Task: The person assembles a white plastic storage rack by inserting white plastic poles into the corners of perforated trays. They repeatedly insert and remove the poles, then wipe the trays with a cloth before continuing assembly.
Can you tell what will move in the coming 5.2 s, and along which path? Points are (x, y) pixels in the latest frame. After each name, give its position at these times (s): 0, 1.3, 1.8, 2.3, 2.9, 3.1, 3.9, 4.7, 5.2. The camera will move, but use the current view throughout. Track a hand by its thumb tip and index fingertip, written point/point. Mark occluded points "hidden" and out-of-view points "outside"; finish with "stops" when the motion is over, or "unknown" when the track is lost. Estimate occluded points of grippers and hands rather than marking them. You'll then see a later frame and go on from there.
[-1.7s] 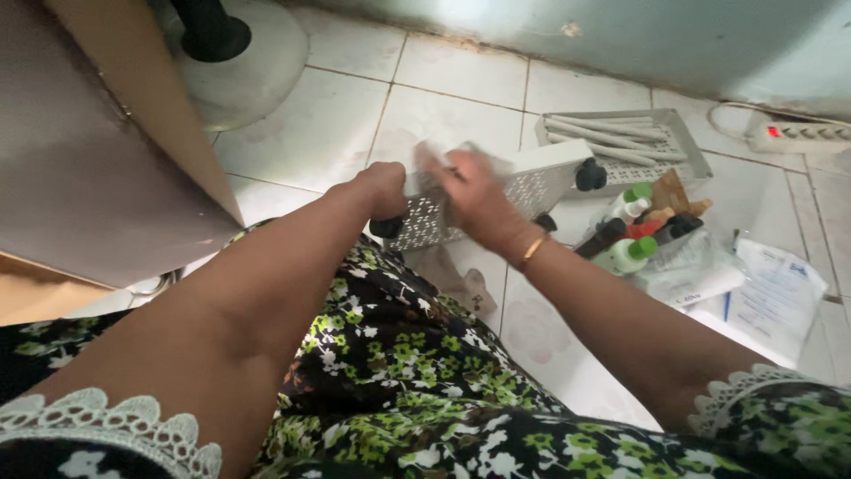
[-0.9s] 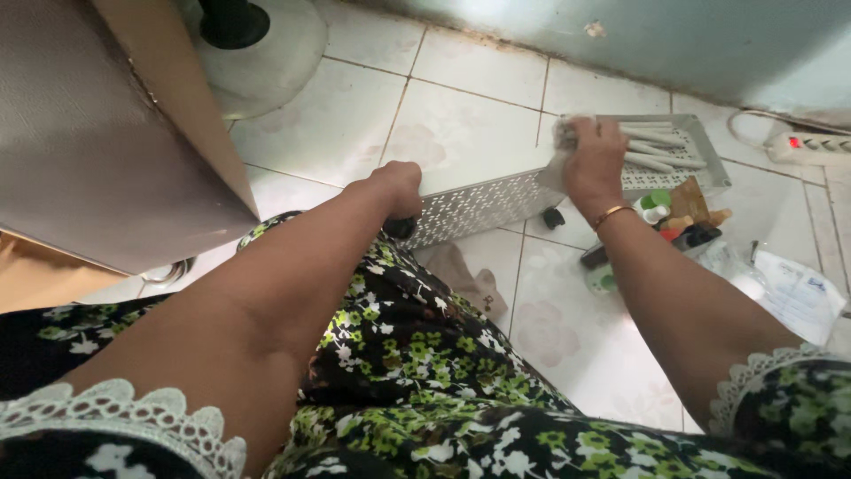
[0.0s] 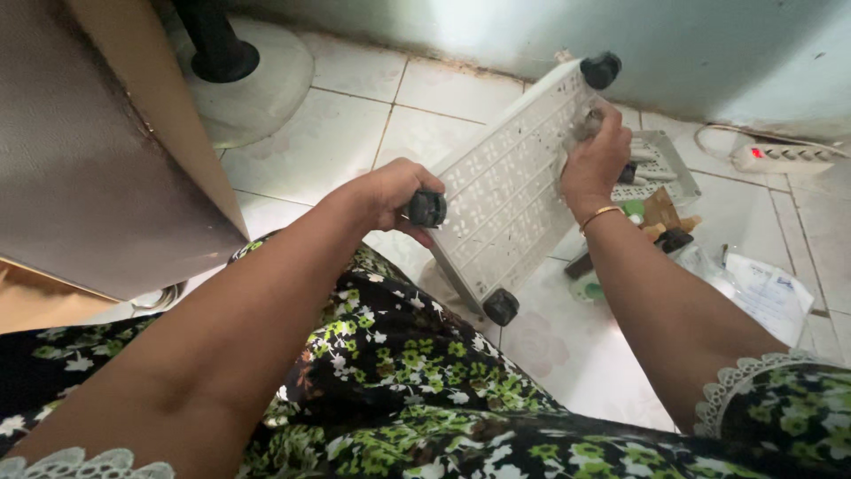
white perforated tray with black wheels: (516, 193) (465, 166) (461, 188) (435, 175) stops
grey wiping cloth: (585, 125) (479, 218) (487, 260) (570, 247) (526, 214) stops
white plastic pole: hidden hidden hidden hidden hidden (593, 135) (582, 58) (562, 69) (557, 58)
left hand: (440, 190)/(441, 200) (385, 196)/(396, 176) (384, 195)/(398, 170) (371, 162)/(391, 135) (393, 139)/(408, 120) (378, 136)/(387, 117) (443, 254)/(432, 239) (436, 258)/(431, 237) (459, 216)/(448, 190)
right hand: (580, 131)/(587, 101) (502, 193)/(501, 197) (496, 236)/(491, 238) (572, 223)/(575, 224) (565, 178)/(572, 183) (576, 163)/(575, 152) (613, 65)/(619, 68) (561, 103)/(568, 101) (555, 105)/(566, 98)

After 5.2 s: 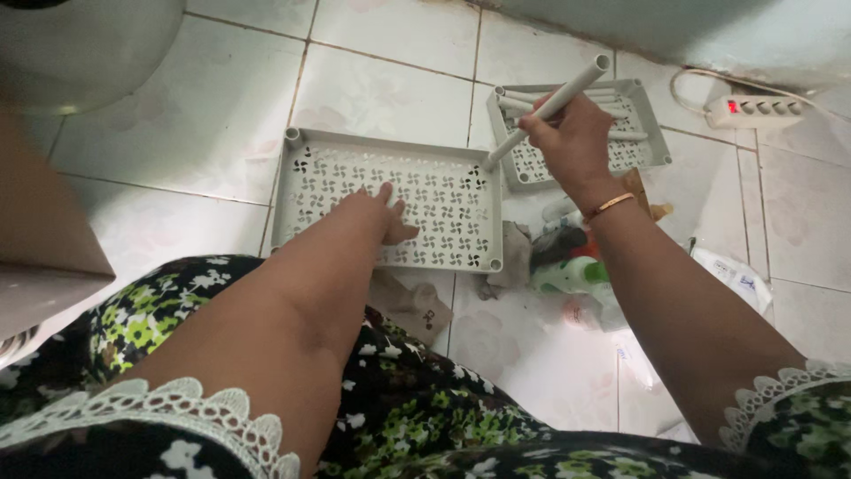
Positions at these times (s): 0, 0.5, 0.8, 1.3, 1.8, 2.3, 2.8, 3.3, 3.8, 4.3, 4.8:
white plastic pole: (547, 112) (544, 104) (514, 106) stops
white plastic pole: hidden hidden hidden (596, 146) (599, 101) (546, 215) (524, 228) (520, 242) stops
white plastic pole: hidden hidden hidden hidden hidden hidden hidden hidden (577, 128) (606, 94) outside
left hand: (418, 231)/(405, 197) (411, 240)/(404, 202) (410, 241)/(403, 204) (413, 246)/(407, 207) (406, 242)/(392, 206) (399, 253)/(388, 222) (395, 255)/(389, 228) (390, 253)/(389, 229) (386, 251)/(391, 230) (375, 241)/(382, 223) (357, 208)/(357, 181)
right hand: (525, 120)/(537, 112) (523, 113)/(538, 107) (535, 158)/(531, 129) (553, 159)/(552, 149) (618, 70)/(629, 59) (588, 173)/(603, 167) (530, 214)/(559, 195) (582, 109)/(579, 91) (530, 148)/(531, 144) (627, 65)/(630, 71) outside

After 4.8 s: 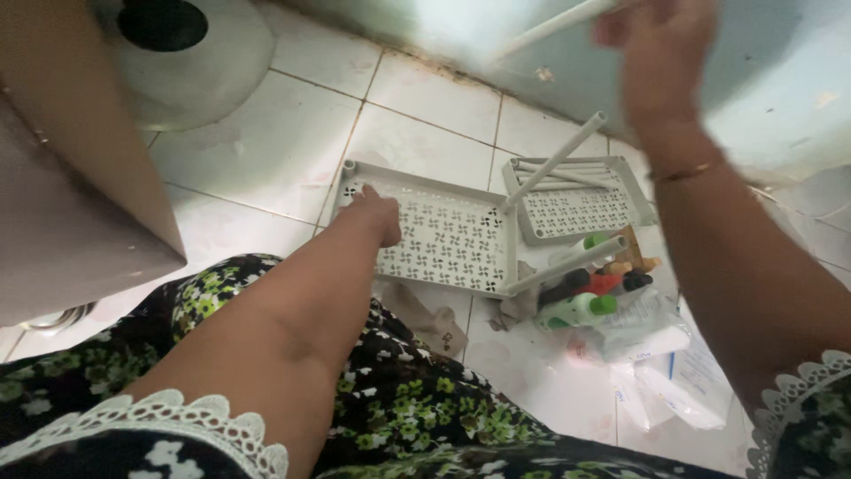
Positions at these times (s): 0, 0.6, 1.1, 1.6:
white plastic pole: (565, 20) (403, 102) (383, 105) (383, 108)
left hand: (388, 231)/(388, 206) (286, 167)/(271, 159) (319, 184)/(301, 175) (366, 172)/(332, 163)
right hand: outside/(621, 8) (413, 74)/(423, 62) (387, 84)/(400, 70) (392, 101)/(403, 83)

